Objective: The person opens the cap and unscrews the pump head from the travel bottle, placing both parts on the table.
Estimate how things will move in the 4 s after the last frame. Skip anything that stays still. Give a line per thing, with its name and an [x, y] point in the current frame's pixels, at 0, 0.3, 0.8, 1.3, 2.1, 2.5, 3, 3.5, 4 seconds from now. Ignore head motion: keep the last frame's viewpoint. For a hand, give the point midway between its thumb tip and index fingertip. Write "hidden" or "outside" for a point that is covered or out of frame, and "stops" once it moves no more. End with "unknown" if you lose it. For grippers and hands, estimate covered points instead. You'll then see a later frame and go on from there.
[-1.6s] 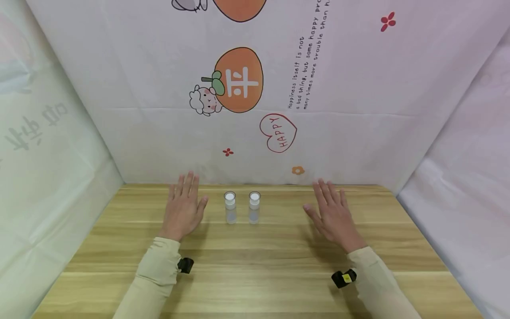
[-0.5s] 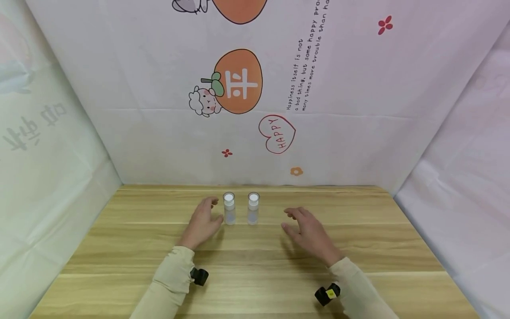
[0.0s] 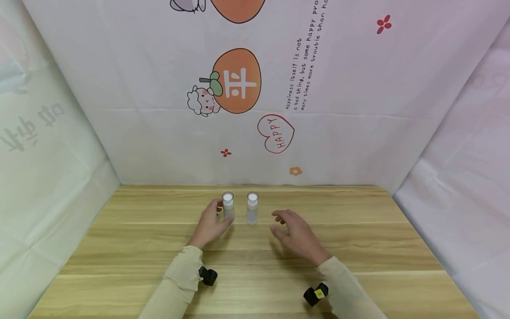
clear travel bottle body: [229, 214] [229, 213] [229, 213] [228, 214] [237, 218] [241, 221] [245, 223] stops
clear plastic cap: [228, 198] [227, 198] [228, 198] [236, 201] [254, 209] [260, 214] [263, 219] [265, 221] [267, 220]
white pump head: [228, 203] [228, 203] [229, 203] [235, 204] [249, 211] [255, 215] [259, 219] [262, 221] [264, 220]
left hand: [234, 208] [235, 208] [236, 208] [240, 209] [249, 217] [253, 221] [257, 223] stops
right hand: [276, 221] [273, 222] [270, 223] [268, 222] [265, 216] [264, 217] [263, 218] stops

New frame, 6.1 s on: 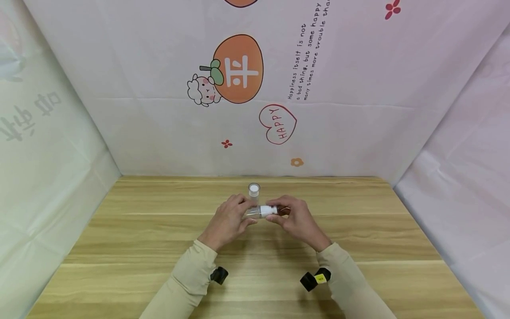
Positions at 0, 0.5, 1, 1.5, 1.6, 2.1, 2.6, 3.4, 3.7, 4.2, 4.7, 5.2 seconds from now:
clear plastic cap: [272, 210] [272, 211] [273, 207] [275, 209] [275, 209] [274, 207] [277, 211] [283, 209] [291, 207] [311, 207] [323, 207] [329, 209]
right hand: [271, 212] [272, 212] [273, 208] [274, 210] [275, 209] [275, 208] [277, 212] [288, 208] [295, 206] [310, 205] [322, 206] [330, 208]

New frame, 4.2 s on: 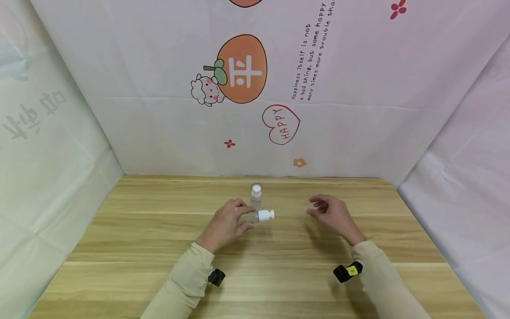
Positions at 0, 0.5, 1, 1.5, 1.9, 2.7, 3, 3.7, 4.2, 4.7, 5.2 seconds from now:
clear plastic cap: [314, 207] [326, 208] [332, 210] stops
right hand: [313, 206] [325, 207] [333, 208] [335, 210] [335, 210] [335, 210] [335, 210] [335, 207] [333, 205] [325, 202] [308, 208]

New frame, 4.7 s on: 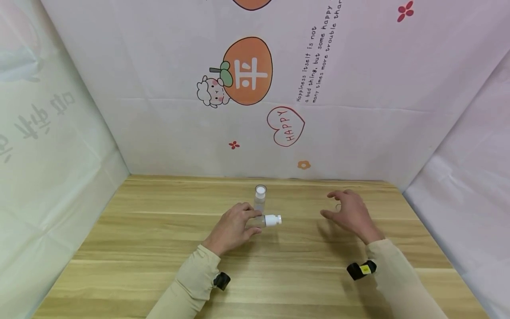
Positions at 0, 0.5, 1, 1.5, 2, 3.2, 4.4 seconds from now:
right hand: [330, 204] [312, 210] [295, 218] [285, 218] [280, 215] [280, 215] [279, 221]

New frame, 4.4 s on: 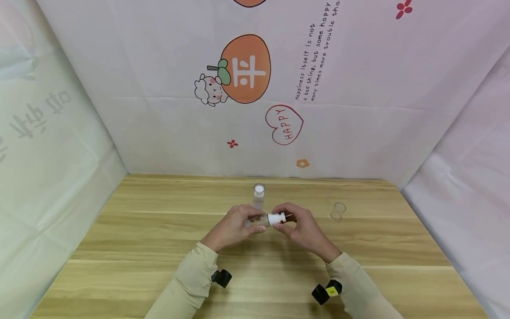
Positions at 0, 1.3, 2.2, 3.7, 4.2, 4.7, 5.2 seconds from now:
white pump head: [276, 219] [277, 217] [278, 218] [278, 219] [278, 218] [278, 219] [286, 216]

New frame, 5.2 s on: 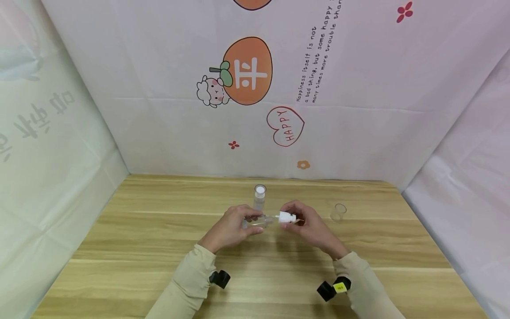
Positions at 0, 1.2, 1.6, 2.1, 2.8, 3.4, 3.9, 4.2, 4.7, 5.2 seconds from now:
clear travel bottle body: [257, 222] [254, 222] [254, 223] [253, 222] [251, 223] [236, 214] [214, 203] [203, 201] [192, 201] [186, 202]
left hand: [269, 224] [266, 224] [267, 224] [266, 224] [264, 224] [247, 214] [225, 202] [211, 197] [198, 197] [194, 198]

